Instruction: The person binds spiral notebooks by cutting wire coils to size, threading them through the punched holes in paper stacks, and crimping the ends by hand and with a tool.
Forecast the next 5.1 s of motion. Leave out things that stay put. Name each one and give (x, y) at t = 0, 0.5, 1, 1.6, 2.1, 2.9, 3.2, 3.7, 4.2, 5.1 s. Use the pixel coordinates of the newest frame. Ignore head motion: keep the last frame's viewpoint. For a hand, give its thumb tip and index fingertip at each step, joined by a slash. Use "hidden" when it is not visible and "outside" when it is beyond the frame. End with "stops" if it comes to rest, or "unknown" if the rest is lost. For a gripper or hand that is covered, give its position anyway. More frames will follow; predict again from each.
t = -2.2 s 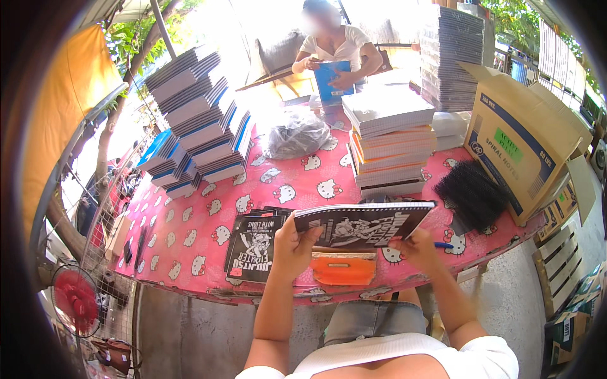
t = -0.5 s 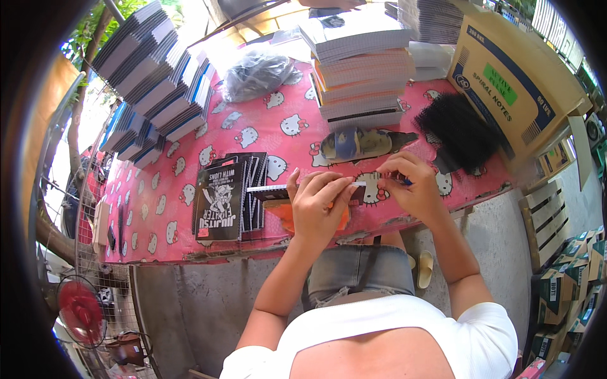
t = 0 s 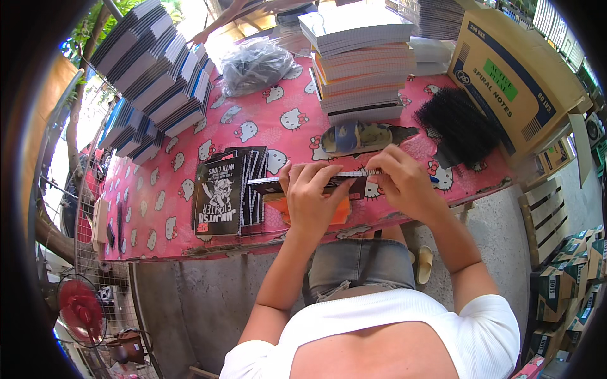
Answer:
black Jiujitsu notebook: (308, 184) (308, 187) (311, 187) (308, 186) (318, 181) (317, 182) (239, 189) (287, 190) (285, 188) (214, 188)
worn blue slipper: (365, 137) (365, 137) (364, 131) (356, 149) (312, 147) (343, 137) (358, 147) stops
blue-handled pliers: (401, 194) (401, 194) (401, 194) (401, 194) (401, 194) (401, 194) (397, 190) (322, 241) (323, 240) (403, 184)
black spiral coil: (384, 171) (384, 175) (386, 175) (369, 177) (358, 168) (326, 169) (262, 162) (329, 183) (327, 181) (237, 184)
left hand: (347, 179)/(339, 167) (346, 185)/(340, 175) (346, 184)/(330, 175) (321, 184)/(302, 173) (292, 177)/(274, 169) (267, 181)/(260, 172) (210, 210)/(192, 222) (324, 220)/(317, 214) (315, 221)/(312, 215) (201, 188)/(178, 193)
right hand: (373, 169)/(373, 162) (357, 177)/(364, 168) (377, 143)/(378, 127) (360, 168)/(347, 143) (330, 155)/(312, 134) (357, 154)/(354, 131) (409, 188)/(417, 159) (359, 240)/(357, 214) (346, 239)/(349, 213) (363, 44)/(361, 27)

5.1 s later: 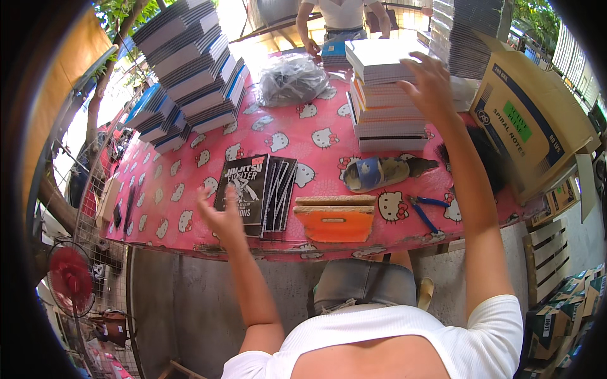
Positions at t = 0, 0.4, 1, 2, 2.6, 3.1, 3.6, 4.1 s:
black Jiujitsu notebook: (384, 52) (367, 111) (338, 199) stops
black spiral coil: hidden hidden hidden (413, 196) (471, 160) (435, 171) (417, 197) (413, 197)
left hand: (231, 186)/(205, 186) (317, 135)/(329, 133) (312, 203)/(283, 180) (385, 199)/(382, 189) stops
right hand: (404, 78)/(404, 62) (377, 153)/(364, 138) (377, 227)/(379, 203) (405, 205)/(403, 188) (489, 163)/(496, 156) (426, 178)/(430, 165) (406, 202)/(404, 191) (403, 198)/(398, 192)

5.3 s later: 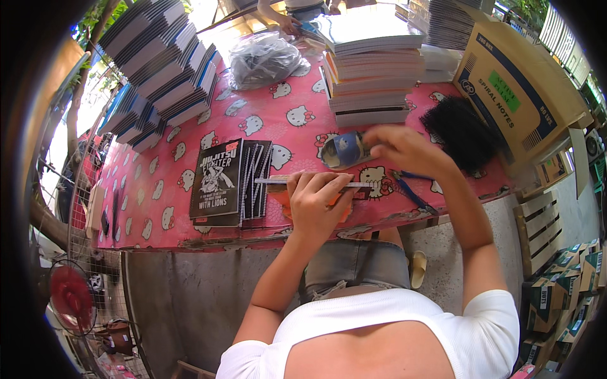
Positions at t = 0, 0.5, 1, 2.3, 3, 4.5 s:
black Jiujitsu notebook: (311, 186) (317, 180) (325, 182) (328, 178) (301, 179) (229, 172)
worn blue slipper: (356, 150) (381, 155) (375, 134) (345, 137) (387, 143) (387, 143)
blue-handled pliers: (412, 186) (412, 186) (412, 186) hidden (382, 213) (393, 197)
black spiral coil: (384, 184) (389, 177) (388, 175) (333, 168) (343, 178) (251, 174)
left hand: (351, 193)/(345, 179) (357, 180)/(342, 171) (330, 183)/(312, 169) (273, 176)/(265, 163) (338, 218)/(332, 207) (196, 158)/(211, 174)
right hand: (372, 156)/(368, 136) (389, 167)/(382, 144) (374, 155)/(365, 136) (351, 150)/(347, 127) (384, 226)/(386, 199) (263, 171)/(278, 170)

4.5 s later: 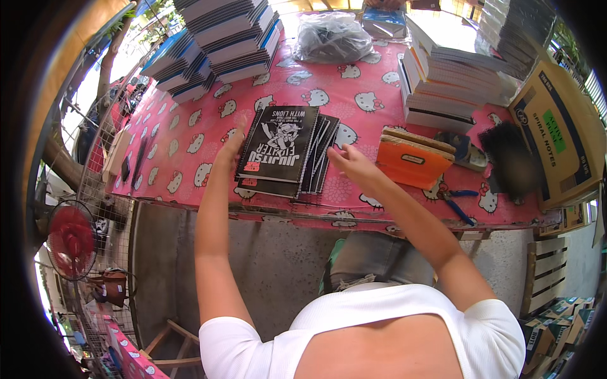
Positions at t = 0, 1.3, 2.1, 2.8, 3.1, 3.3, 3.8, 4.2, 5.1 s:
black Jiujitsu notebook: (279, 142) (376, 189) (368, 202) (362, 198) (358, 191) (327, 157) (276, 155) (277, 148) (277, 148)
black Jiujitsu notebook: hidden hidden hidden hidden hidden hidden hidden (453, 35) (418, 142)
stack of black spiral notebooks: (287, 154) (390, 175) (386, 184) (377, 178) (375, 173) (327, 157) (277, 159) (280, 152) (280, 152)
left hand: (247, 120)/(257, 140) (361, 194)/(369, 140) (349, 192)/(361, 147) (348, 187)/(360, 151) (343, 188)/(356, 146) (307, 137)/(311, 131) (270, 132)/(272, 148) (350, 141)/(321, 92) (395, 131)/(392, 104)
right hand: (327, 147)/(336, 150) (378, 226)/(438, 198) (371, 227)/(424, 204) (364, 225)/(411, 202) (363, 219)/(409, 196) (333, 177)/(360, 148) (343, 171)/(351, 126) (424, 129)/(429, 105) (434, 168)/(438, 161)

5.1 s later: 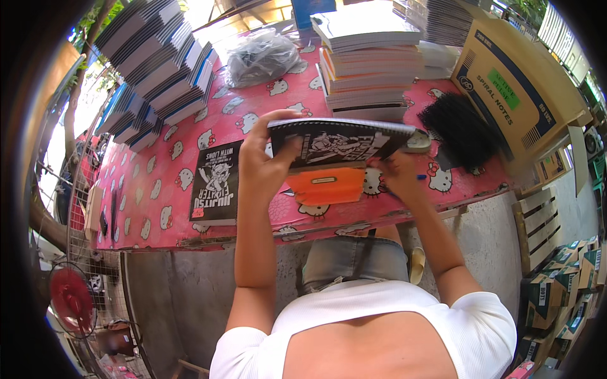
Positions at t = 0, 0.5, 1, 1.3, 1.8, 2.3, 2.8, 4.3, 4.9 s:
black Jiujitsu notebook: (340, 144) (322, 165) (323, 165) (325, 162) (324, 164) (322, 165) (321, 165) (332, 162) (331, 162)
worn blue slipper: (414, 140) (414, 140) (414, 140) (414, 140) (414, 140) (414, 140) (414, 140) (334, 126) (313, 133)
black spiral coil: hidden hidden hidden (426, 116) (403, 155) (398, 155) (393, 157) (358, 153) (340, 157)
left hand: (304, 143)/(296, 117) (356, 164)/(356, 138) (356, 157)/(354, 152) (361, 152)/(358, 146) (368, 159)/(359, 152) (369, 160)/(356, 153) (362, 165)/(352, 154) (314, 161)/(293, 150) (281, 164)/(272, 149)
right hand: (371, 163)/(373, 155) (431, 129)/(448, 89) (447, 131)/(465, 104) (422, 122)/(427, 117) (395, 161)/(394, 146) (383, 162)/(381, 158) (379, 154)/(378, 144) (344, 139)/(330, 119) (328, 148)/(312, 129)

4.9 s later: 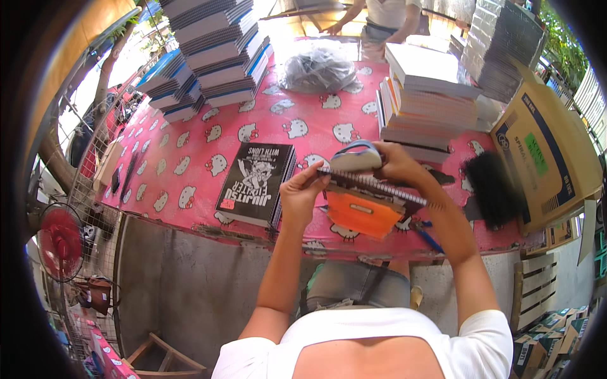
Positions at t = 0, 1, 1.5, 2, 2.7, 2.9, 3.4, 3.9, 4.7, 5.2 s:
black Jiujitsu notebook: (372, 189) (356, 193) (329, 160) (257, 177) stops
black Jiujitsu notebook: hidden hidden hidden (430, 66) (362, 151) (393, 166) (357, 197) stops
worn blue slipper: (363, 158) (446, 182) stops
blue-handled pliers: (426, 233) (411, 248) (435, 220) (447, 228) (447, 228) (447, 228) (447, 228) (447, 228) hidden hidden
black spiral coil: (381, 187) (396, 203) (333, 136) (284, 183) stops
black spiral coil: hidden hidden hidden hidden hidden hidden hidden (469, 162) (434, 207) (426, 206)
left hand: (326, 179)/(321, 162) (381, 236)/(384, 232) (296, 168)/(276, 185) (208, 193)/(204, 198) (351, 153)/(349, 143) (365, 179)/(361, 148) (393, 217)/(402, 178) (407, 198)/(406, 191) (408, 203)/(403, 196) (399, 205)/(395, 195)
right hand: (372, 175)/(360, 153) (403, 259)/(413, 237) (425, 223)/(434, 214) (431, 150)/(437, 145) (391, 196)/(388, 185) (429, 192)/(438, 178) (408, 219)/(409, 212) (466, 170)/(466, 169) (423, 209)/(422, 199) (413, 207)/(420, 200)

